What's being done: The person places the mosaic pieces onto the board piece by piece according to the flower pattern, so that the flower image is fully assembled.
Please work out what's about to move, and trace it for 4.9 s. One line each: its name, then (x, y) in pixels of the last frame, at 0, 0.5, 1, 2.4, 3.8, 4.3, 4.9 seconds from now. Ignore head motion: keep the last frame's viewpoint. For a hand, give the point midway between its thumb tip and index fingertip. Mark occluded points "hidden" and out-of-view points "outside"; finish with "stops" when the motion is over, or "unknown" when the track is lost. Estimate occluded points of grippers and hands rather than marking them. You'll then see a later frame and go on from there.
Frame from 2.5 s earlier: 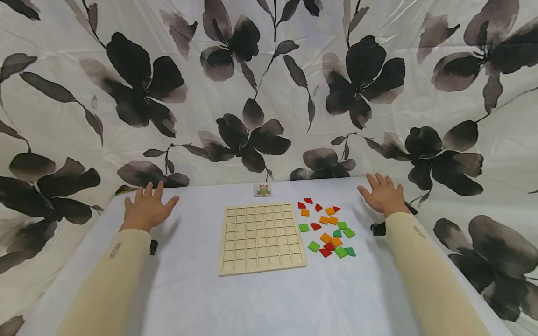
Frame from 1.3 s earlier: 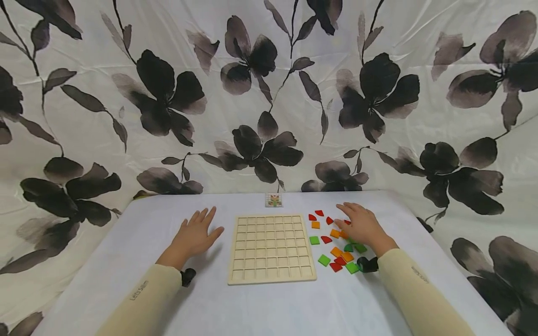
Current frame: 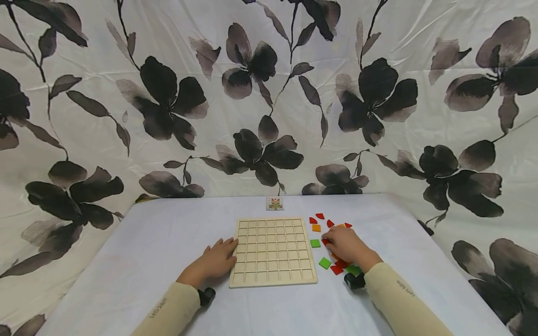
red quarter-circle mosaic piece: (325, 242) (325, 239) (297, 230) (261, 232) stops
red quarter-circle mosaic piece: (313, 220) (313, 220) (313, 220) (313, 220) (311, 221) (298, 220) (279, 229)
right hand: (315, 243) (313, 240) (287, 226) (255, 229) (303, 220) (289, 219) (273, 230)

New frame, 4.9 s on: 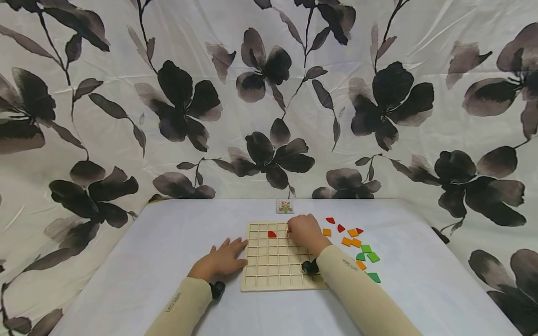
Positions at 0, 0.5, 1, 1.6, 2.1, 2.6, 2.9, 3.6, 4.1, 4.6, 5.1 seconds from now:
right hand: (283, 233) (282, 235) (281, 233) (283, 236) (281, 235) (281, 234) (281, 232) (314, 224) (346, 230) (350, 231) (345, 229)

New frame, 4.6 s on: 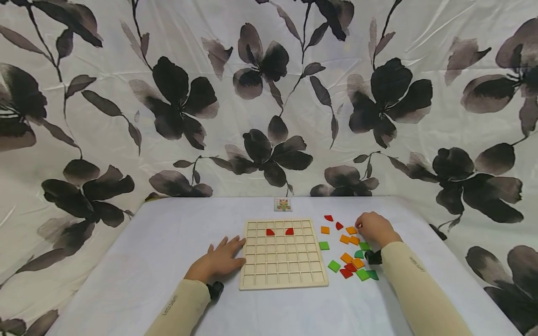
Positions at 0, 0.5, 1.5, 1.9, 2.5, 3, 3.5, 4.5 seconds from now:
red triangle mosaic piece: (359, 227) (356, 224) (281, 228) stops
right hand: (348, 229) (343, 227) (271, 232) (269, 233) (270, 232) (274, 228) (311, 220) (342, 229)

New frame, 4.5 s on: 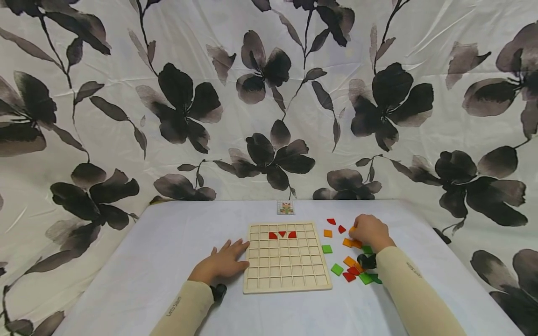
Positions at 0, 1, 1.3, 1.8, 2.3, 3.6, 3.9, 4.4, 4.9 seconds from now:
orange square mosaic piece: (353, 231) (293, 237) (285, 242) stops
orange square mosaic piece: (328, 233) (328, 233) (328, 233) (328, 233) (328, 233) (326, 233) (314, 233) (292, 236) (292, 242)
right hand: (344, 232) (285, 237) (277, 241) (275, 243) (275, 242) (317, 232) (303, 231) (280, 237) (284, 242)

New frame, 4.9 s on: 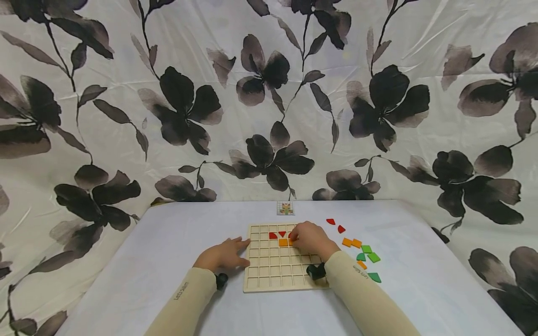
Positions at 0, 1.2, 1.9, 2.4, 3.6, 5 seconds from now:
orange square mosaic piece: (347, 243) hidden (347, 240) (335, 236) (278, 242) (274, 243)
right hand: (284, 242) (319, 232) (336, 241) (324, 237) (268, 240) (272, 240)

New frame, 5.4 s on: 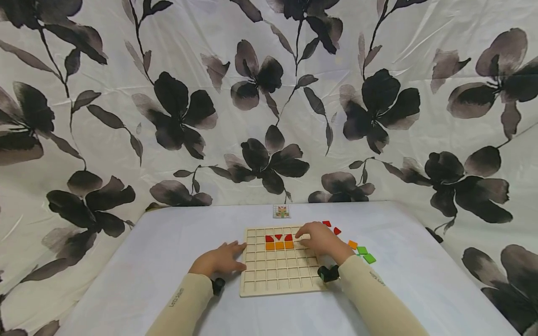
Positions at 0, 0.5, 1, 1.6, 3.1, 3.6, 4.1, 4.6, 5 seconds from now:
orange square mosaic piece: (353, 245) hidden hidden (349, 243) (281, 255) stops
right hand: (289, 239) (315, 243) (336, 243) (340, 244) (273, 254) (273, 254) (291, 247) (328, 245) (345, 254)

